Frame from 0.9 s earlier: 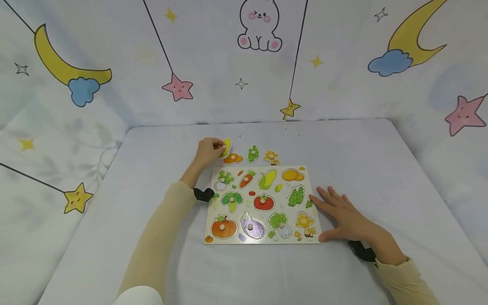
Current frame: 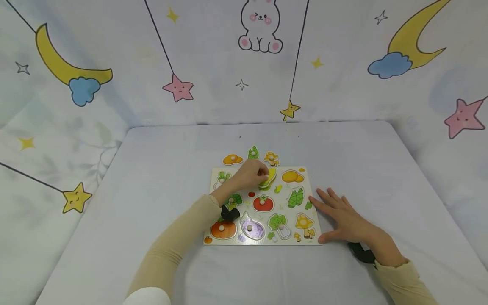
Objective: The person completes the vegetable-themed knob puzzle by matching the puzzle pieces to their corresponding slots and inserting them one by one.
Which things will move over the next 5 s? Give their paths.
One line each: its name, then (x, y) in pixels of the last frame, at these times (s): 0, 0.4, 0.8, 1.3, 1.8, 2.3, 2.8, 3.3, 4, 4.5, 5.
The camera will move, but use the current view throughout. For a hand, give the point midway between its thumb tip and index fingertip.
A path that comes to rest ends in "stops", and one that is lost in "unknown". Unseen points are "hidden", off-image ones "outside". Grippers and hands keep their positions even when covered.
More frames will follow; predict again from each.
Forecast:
orange potato puzzle piece: (233, 159) (233, 159) (233, 159) (234, 159) (234, 159) (235, 157) (271, 159) (294, 175) stops
left hand: (270, 177) (270, 180) (271, 181) (251, 162) (234, 158) (236, 155) (271, 160) (293, 173) (295, 176) (288, 166) (255, 154)

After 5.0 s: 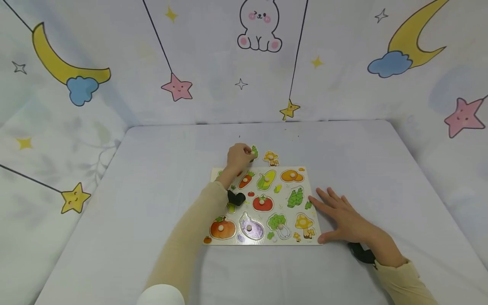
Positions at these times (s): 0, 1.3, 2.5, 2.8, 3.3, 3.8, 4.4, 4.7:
green pea pod puzzle piece: (253, 153) (294, 189) (296, 197) stops
yellow mushroom puzzle piece: (271, 158) (271, 158) (271, 158) (271, 158) (273, 159) (273, 159) (296, 180) (306, 209)
left hand: (255, 153) (296, 189) (295, 184) (274, 155) (274, 157) (273, 156) (296, 180) (306, 206)

